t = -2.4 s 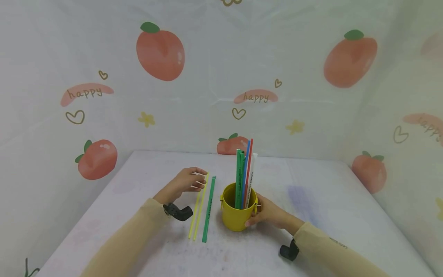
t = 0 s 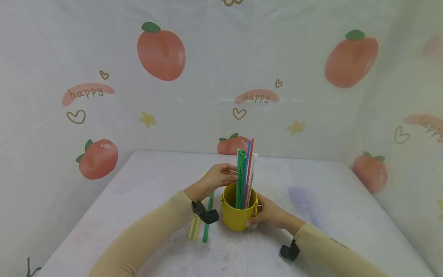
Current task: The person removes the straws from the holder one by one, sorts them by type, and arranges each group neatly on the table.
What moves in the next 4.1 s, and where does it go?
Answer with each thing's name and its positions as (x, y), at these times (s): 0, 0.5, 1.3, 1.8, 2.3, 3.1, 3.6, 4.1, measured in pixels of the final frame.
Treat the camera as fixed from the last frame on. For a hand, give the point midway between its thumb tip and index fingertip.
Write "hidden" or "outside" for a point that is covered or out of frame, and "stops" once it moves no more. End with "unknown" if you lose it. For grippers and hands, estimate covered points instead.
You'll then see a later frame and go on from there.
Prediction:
white paper-wrapped straw: hidden (236, 179) (236, 179) (234, 178) (231, 175) (224, 167) (216, 163) (207, 173)
left hand: (236, 175) (236, 175) (235, 175) (233, 174) (228, 168) (219, 154) (209, 144) (202, 152)

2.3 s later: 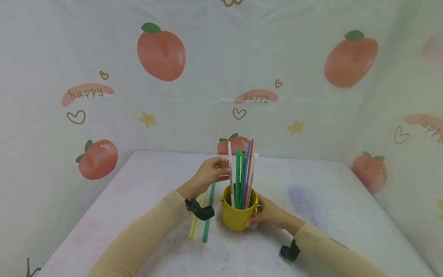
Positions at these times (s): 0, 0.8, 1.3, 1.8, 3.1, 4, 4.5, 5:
white paper-wrapped straw: (231, 175) (224, 167) (216, 163) (207, 173) (193, 196) (192, 199) stops
left hand: (228, 168) (219, 154) (209, 144) (201, 152) (193, 178) (192, 184) stops

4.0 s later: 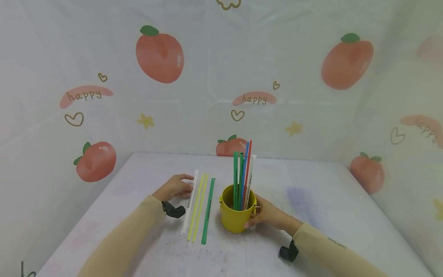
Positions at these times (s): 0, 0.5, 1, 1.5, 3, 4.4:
white paper-wrapped straw: (190, 201) (191, 203) (191, 204) (191, 203) (191, 204) (185, 232)

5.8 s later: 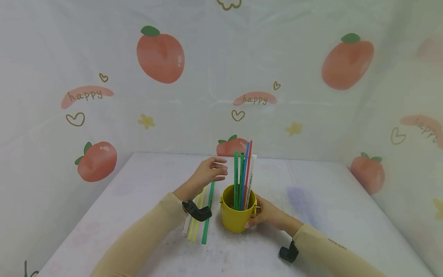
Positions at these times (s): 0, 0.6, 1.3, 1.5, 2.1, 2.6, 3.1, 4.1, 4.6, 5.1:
green wrapped straw: (236, 182) (236, 182) (236, 181) (236, 181) (234, 181) (232, 179) (230, 174) (218, 163) (207, 167) (201, 173)
left hand: (225, 166) (233, 171) (235, 176) (235, 177) (234, 177) (231, 172) (228, 164) (210, 141) (200, 146) (194, 154)

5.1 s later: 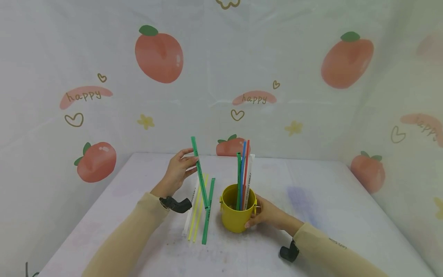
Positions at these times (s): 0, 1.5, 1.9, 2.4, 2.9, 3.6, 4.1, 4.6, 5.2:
green wrapped straw: (200, 173) (191, 195) (187, 197) (186, 199) (186, 202) stops
left hand: (193, 154) (191, 177) (188, 178) (187, 182) (188, 185) (188, 187) stops

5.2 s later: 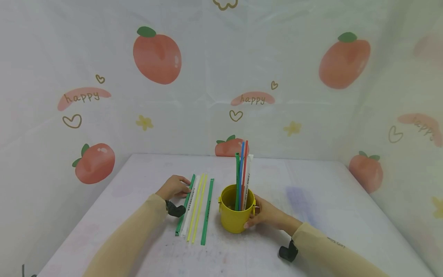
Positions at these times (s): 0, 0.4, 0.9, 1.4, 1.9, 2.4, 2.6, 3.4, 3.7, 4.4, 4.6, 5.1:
left hand: (187, 189) (186, 190) (185, 190) (185, 190) (185, 189) (186, 186) (187, 181) (204, 167) (215, 165) (230, 169) (232, 170) (235, 172)

